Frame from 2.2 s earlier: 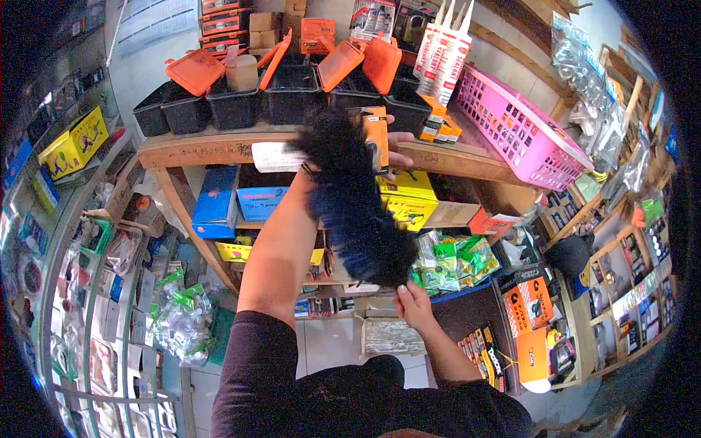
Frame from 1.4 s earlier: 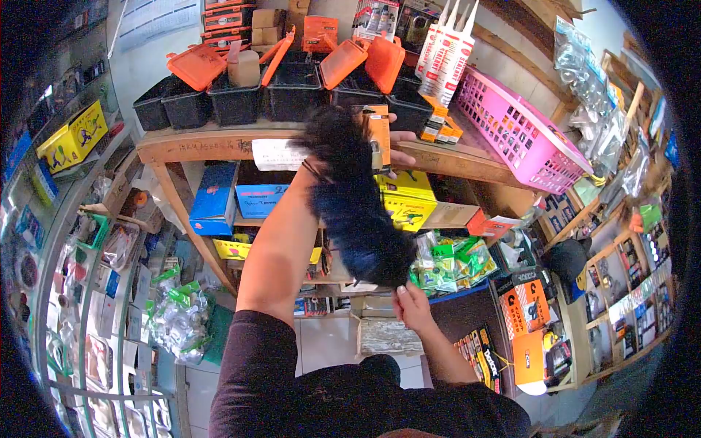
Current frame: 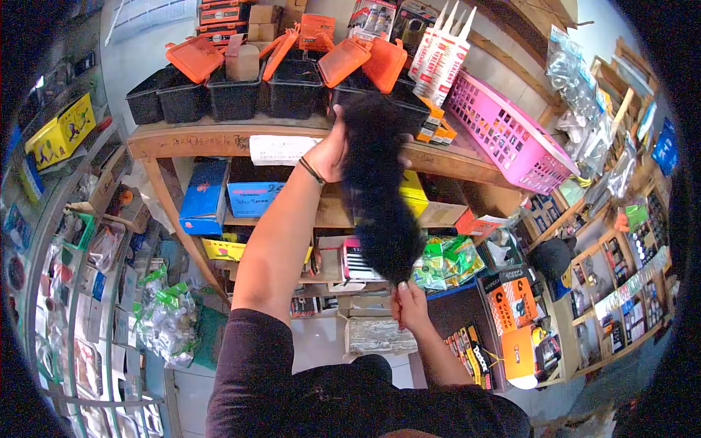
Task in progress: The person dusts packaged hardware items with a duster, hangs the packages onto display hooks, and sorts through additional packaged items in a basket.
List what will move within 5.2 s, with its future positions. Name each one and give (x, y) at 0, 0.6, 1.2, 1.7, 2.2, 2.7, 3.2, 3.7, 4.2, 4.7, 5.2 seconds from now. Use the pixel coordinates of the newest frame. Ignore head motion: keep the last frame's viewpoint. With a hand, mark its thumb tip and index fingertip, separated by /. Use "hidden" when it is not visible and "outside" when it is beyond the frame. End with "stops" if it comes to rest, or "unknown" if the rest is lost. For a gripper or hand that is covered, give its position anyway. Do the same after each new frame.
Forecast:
black and blue feather duster: (381, 199) (406, 196) (406, 197) (399, 198) (372, 208) (362, 209) (357, 213) (367, 204) (390, 201) (401, 195) (411, 194)
orange carded hardware package: (365, 141) (365, 142) (363, 142) (361, 143) (373, 127) (372, 137) (373, 135) (375, 131) (369, 137) (364, 143) (364, 141)
left hand: (340, 106)/(386, 116) (340, 109)/(377, 116) (338, 105)/(388, 123) (340, 112)/(375, 118) (357, 110)/(390, 119) (351, 104)/(400, 124) (351, 105)/(402, 118) (352, 103)/(396, 121) (343, 106)/(388, 119) (336, 106)/(384, 120) (343, 109)/(385, 126)

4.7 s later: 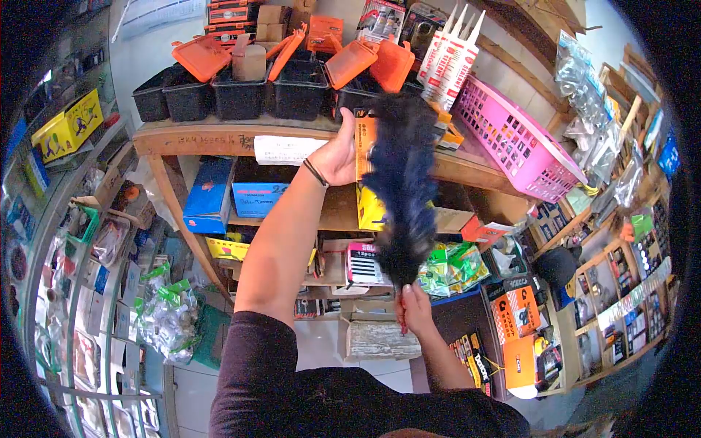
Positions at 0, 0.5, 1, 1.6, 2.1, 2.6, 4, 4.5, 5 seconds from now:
black and blue feather duster: (406, 199) (416, 199) (406, 197) (403, 196) (385, 198) (357, 208) (340, 216) (335, 218) (345, 213)
orange carded hardware package: (369, 146) (370, 144) (367, 146) (367, 148) (366, 147) hidden (375, 134) (392, 134) hidden
left hand: (342, 108)/(390, 123) (348, 112)/(391, 129) (341, 105)/(388, 126) (343, 109)/(389, 133) (352, 104)/(399, 121) (352, 109)/(408, 126) (377, 125)/(386, 126) (352, 112)/(404, 119) (337, 116)/(374, 117)

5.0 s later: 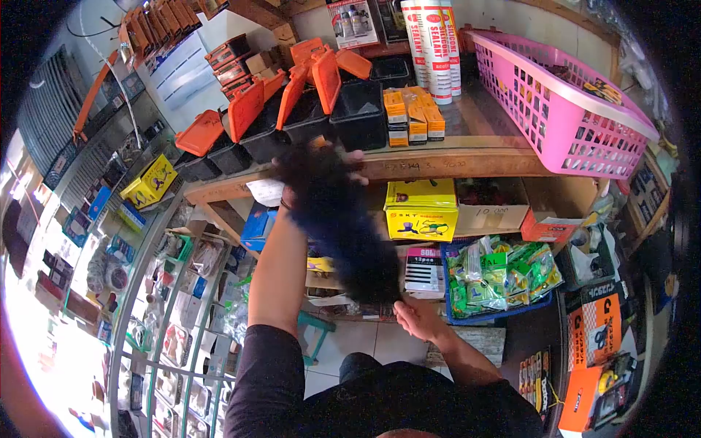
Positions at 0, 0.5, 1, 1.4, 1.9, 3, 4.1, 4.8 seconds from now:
black and blue feather duster: (344, 230) (344, 225) (354, 216) (339, 225) (347, 229) (322, 312) (450, 240) (315, 267)
orange carded hardware package: hidden hidden hidden hidden hidden (235, 307) (306, 253) hidden
left hand: (281, 155)/(322, 140) (284, 152)/(324, 137) (273, 156)/(328, 140) (284, 154)/(329, 142) (277, 154)/(336, 143) (207, 282)/(252, 268) (287, 239)/(314, 235) (207, 250)/(239, 220)
right hand: (402, 297)/(403, 313) (400, 299)/(398, 313) (401, 299)/(397, 313) (402, 297)/(398, 312) (400, 308)/(398, 320) (361, 396)/(363, 406) (458, 344)/(445, 362) (360, 355)/(364, 368)

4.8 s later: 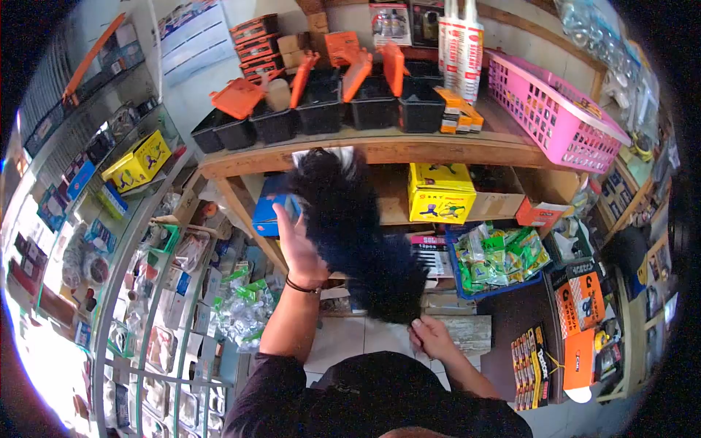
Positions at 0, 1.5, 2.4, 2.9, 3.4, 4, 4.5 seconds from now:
black and blue feather duster: (357, 243) (386, 279) (302, 196) (374, 241) (350, 270) (360, 328) (384, 318)
orange carded hardware package: hidden hidden hidden hidden (152, 340) (259, 320) (301, 308)
left hand: (277, 211)/(319, 178) (198, 347)/(266, 278) unknown
right hand: (409, 325)/(412, 339) (452, 371)/(456, 381) (447, 374)/(429, 375) (461, 394)/(446, 385) (410, 399)/(414, 414) (403, 402)/(405, 414) (412, 395)/(411, 405)

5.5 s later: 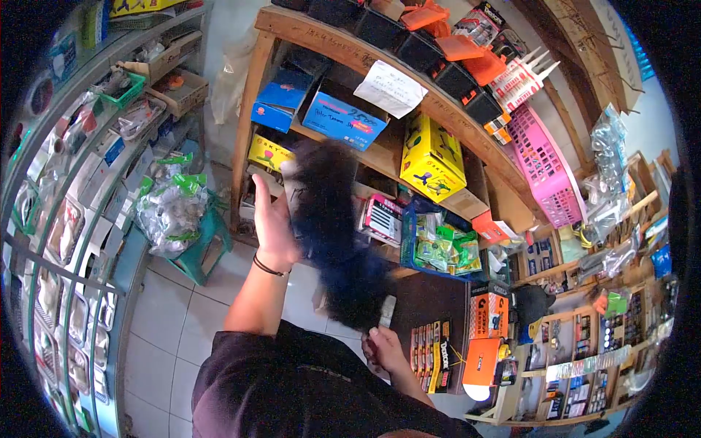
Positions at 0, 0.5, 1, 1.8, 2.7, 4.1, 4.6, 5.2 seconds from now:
black and blue feather duster: (335, 243) (317, 263) (356, 305) (410, 307) (371, 310) (334, 235) (376, 219) (383, 195)
orange carded hardware package: (296, 197) (341, 210) (409, 269) hidden (415, 265) (366, 161) (421, 151) (439, 133)
left hand: (260, 173)/(323, 159) (294, 202)/(334, 184) (379, 274)/(409, 238) (423, 299)/(438, 269) (396, 270)/(409, 239) (325, 155)/(364, 130) (399, 157)/(426, 141) (412, 117)/(440, 114)
right hand: (367, 333)/(362, 346) (378, 337)/(377, 353) (420, 345)/(415, 355) (452, 353)/(448, 361) (427, 349)/(424, 359) (403, 279)/(401, 291) (432, 271)/(429, 280) (433, 257)/(431, 272)

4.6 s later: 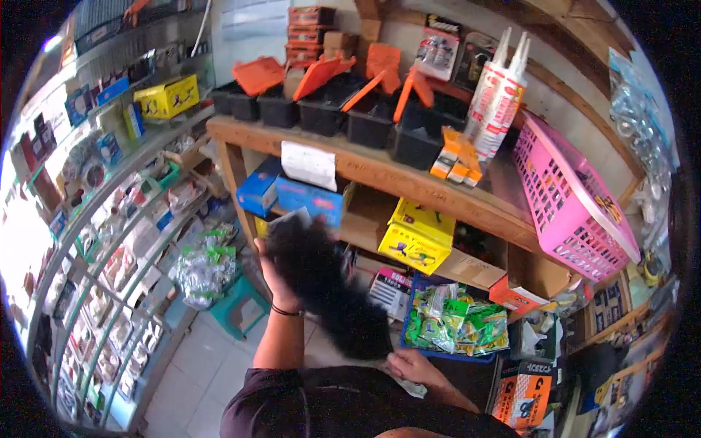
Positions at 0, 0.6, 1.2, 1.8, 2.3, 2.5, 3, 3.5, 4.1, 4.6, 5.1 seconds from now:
black and blue feather duster: (326, 296) (331, 271) (342, 269) (362, 260) (357, 261) (340, 266) (338, 273) (335, 271) (344, 267) (356, 268) (344, 270)
orange carded hardware package: (291, 228) (330, 202) (316, 191) (300, 214) (307, 209) (329, 188) (349, 200) (351, 197) (357, 197) (363, 204) (369, 212)
left hand: (257, 238)/(299, 216) (284, 194)/(336, 178) (283, 193)/(323, 180) (283, 193)/(317, 181) (291, 187)/(326, 176) (298, 189)/(331, 177) (309, 182)/(351, 172) (315, 179)/(354, 171) (312, 177)/(358, 169) (316, 182)/(370, 175) (315, 181)/(379, 180)
right hand: (391, 355)/(392, 365) (384, 341)/(383, 357) (381, 343)/(381, 361) (376, 345)/(374, 363) (377, 347)/(376, 366) (378, 349)/(373, 366) (384, 350)/(381, 367) (381, 349)/(377, 366) (382, 352)/(379, 370) (386, 354)/(382, 372) (384, 358)/(381, 377)

